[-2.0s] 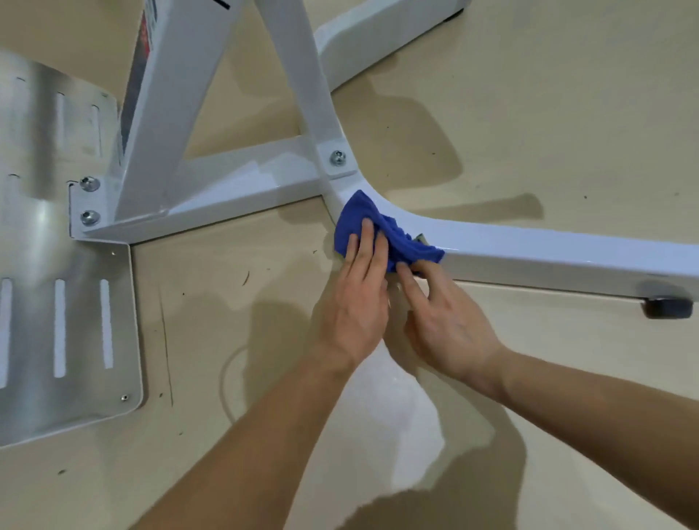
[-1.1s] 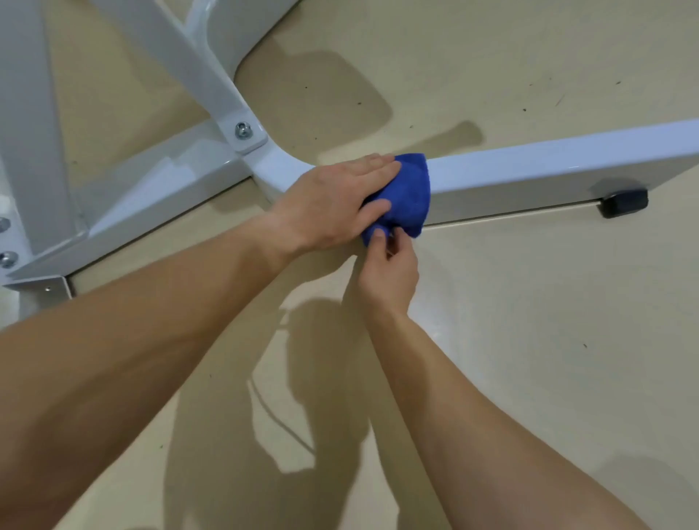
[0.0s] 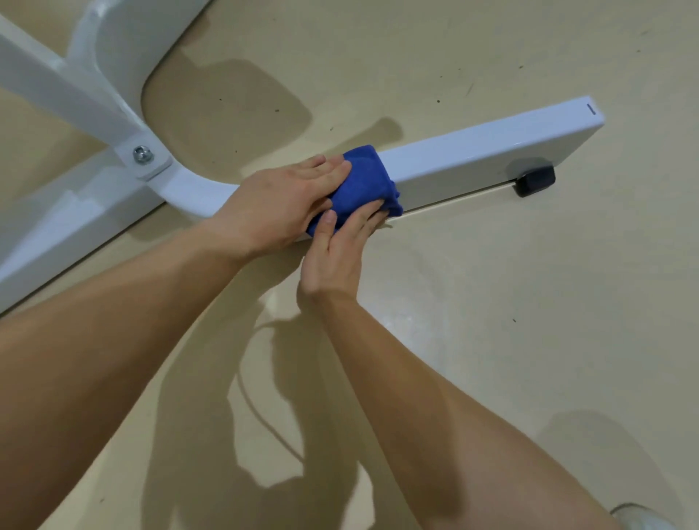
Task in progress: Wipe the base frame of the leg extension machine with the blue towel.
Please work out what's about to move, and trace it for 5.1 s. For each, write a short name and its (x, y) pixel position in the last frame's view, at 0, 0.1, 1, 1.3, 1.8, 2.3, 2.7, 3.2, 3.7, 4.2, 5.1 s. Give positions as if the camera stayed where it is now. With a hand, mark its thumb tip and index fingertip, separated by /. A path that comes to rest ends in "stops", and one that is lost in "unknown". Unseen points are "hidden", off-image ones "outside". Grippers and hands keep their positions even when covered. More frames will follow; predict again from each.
blue towel: (360, 188) (396, 178) (513, 147) (588, 121) (414, 159) (277, 196) (406, 164) (503, 137) (233, 190) (190, 196) (93, 136)
left hand: (326, 195)/(346, 158) (363, 186)/(386, 155) (479, 154)/(505, 125) (554, 134)/(563, 123) (374, 183)/(379, 147) (270, 195)/(276, 180) (394, 144)/(391, 146) (490, 136)/(491, 106) (242, 208)/(236, 166) (178, 222)/(174, 181) (66, 151)/(60, 120)
right hand: (332, 207)/(381, 198) (369, 197)/(413, 192) (480, 174)/(520, 161) (552, 150)/(589, 134) (409, 195)/(442, 158) (283, 188)/(294, 176) (410, 149)/(419, 152) (511, 125)/(510, 128) (253, 207)/(265, 174) (218, 221)/(203, 169) (124, 133)/(88, 97)

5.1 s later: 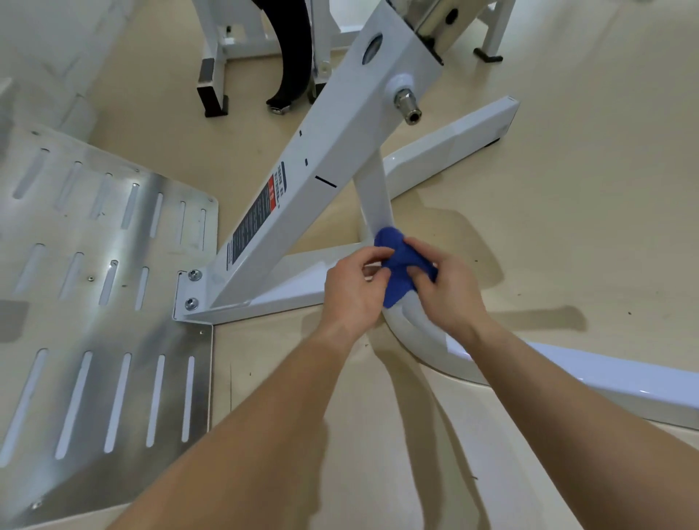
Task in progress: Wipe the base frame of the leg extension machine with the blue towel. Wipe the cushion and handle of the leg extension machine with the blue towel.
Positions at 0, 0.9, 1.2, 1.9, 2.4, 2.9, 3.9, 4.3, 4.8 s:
blue towel: (400, 264) (391, 225) (393, 249) (346, 337) hidden hidden hidden hidden hidden
left hand: (384, 269)/(391, 251) (316, 267)/(323, 261) (310, 270)/(317, 267) (267, 373)/(272, 355) unknown
right hand: (417, 269)/(407, 240) (401, 221)/(386, 190) (399, 250)/(396, 215) (369, 344)/(347, 299) unknown

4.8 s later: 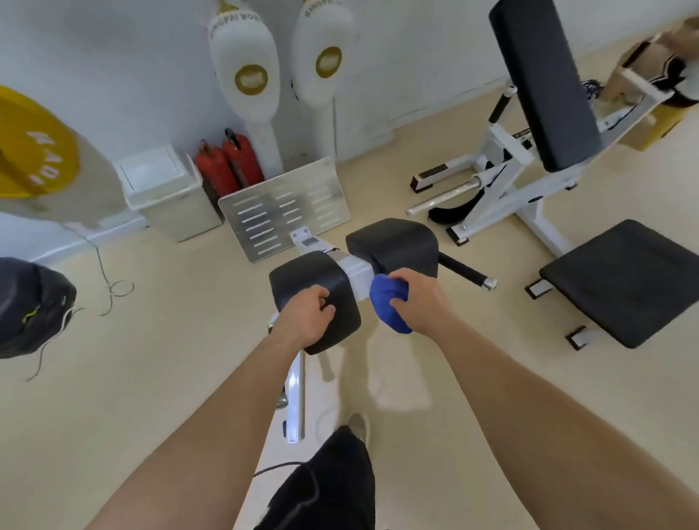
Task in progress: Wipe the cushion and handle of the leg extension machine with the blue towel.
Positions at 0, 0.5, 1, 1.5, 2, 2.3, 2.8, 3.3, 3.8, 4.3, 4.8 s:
blue towel: (388, 301) (357, 247) (335, 251) (363, 282) (395, 296) (374, 281) (363, 288) (362, 285) (366, 292) (373, 298) (393, 381)
left hand: (330, 306)/(326, 291) (321, 267)/(320, 261) (300, 268)/(300, 261) (355, 301)/(340, 286) (397, 291)/(382, 290) (376, 279)/(365, 285) (370, 293)/(368, 297) (369, 290)/(359, 289) (370, 298)/(362, 296) (375, 310)/(369, 302) (389, 398)/(387, 391)
right hand: (394, 296)/(392, 275) (364, 249)/(357, 233) (345, 262)/(336, 262) (369, 276)/(355, 273) (393, 281)/(384, 282) (395, 246)/(386, 251) (383, 246)/(375, 252) (377, 253)/(370, 257) (382, 257)/(375, 260) (392, 268)/(386, 272) (403, 376)/(377, 372)

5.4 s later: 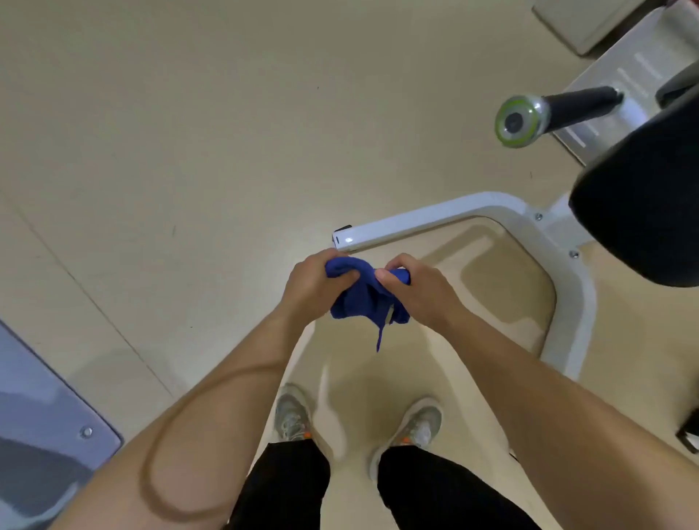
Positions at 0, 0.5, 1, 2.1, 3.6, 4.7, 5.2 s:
blue towel: (368, 294) (341, 243) (343, 240) (394, 229) (440, 213) (482, 204) (474, 200)
left hand: (351, 273)/(354, 272) (342, 218)/(336, 210) (346, 225)/(352, 223) (390, 217)/(383, 224) (441, 203)/(435, 210) (471, 198)/(467, 198) (463, 196)/(458, 199)
right hand: (380, 273)/(389, 280) (359, 243)/(361, 250) (351, 232)/(361, 224) (402, 225)/(413, 232) (446, 209)/(455, 216) (477, 203)/(494, 197) (482, 200)/(483, 194)

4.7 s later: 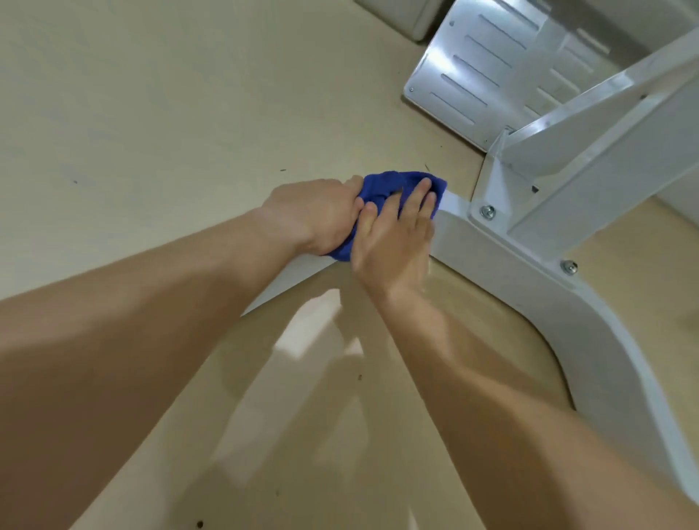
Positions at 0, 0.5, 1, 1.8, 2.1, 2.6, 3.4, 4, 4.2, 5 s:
blue towel: (384, 204) (364, 204) (384, 197) (358, 209) (386, 201) (360, 208) (449, 256) (443, 256) (491, 288) hidden
left hand: (358, 195)/(350, 201) (339, 195)/(332, 207) (358, 221)/(377, 191) (315, 200)/(347, 185) (292, 190)/(312, 176) (290, 210)/(302, 193) (300, 221)/(335, 218) (305, 245)/(312, 243) (307, 257)/(316, 238) unknown
right hand: (375, 204)/(401, 190) (380, 203)/(376, 193) (394, 202)/(401, 186) (351, 225)/(358, 183) (403, 204)/(402, 179) (384, 225)/(375, 188) (478, 277)/(473, 239) (480, 274)/(462, 242) (525, 308)/(527, 294) unknown

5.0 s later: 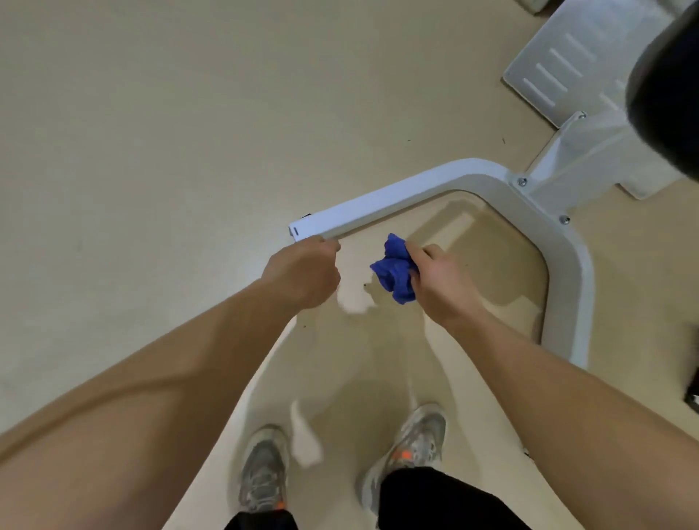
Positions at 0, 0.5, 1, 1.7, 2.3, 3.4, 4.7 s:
blue towel: (395, 269) outside hidden hidden outside (562, 371) (566, 450)
left hand: (325, 261)/(332, 247) outside/(462, 400) unknown
right hand: (413, 261)/(412, 267) outside unknown

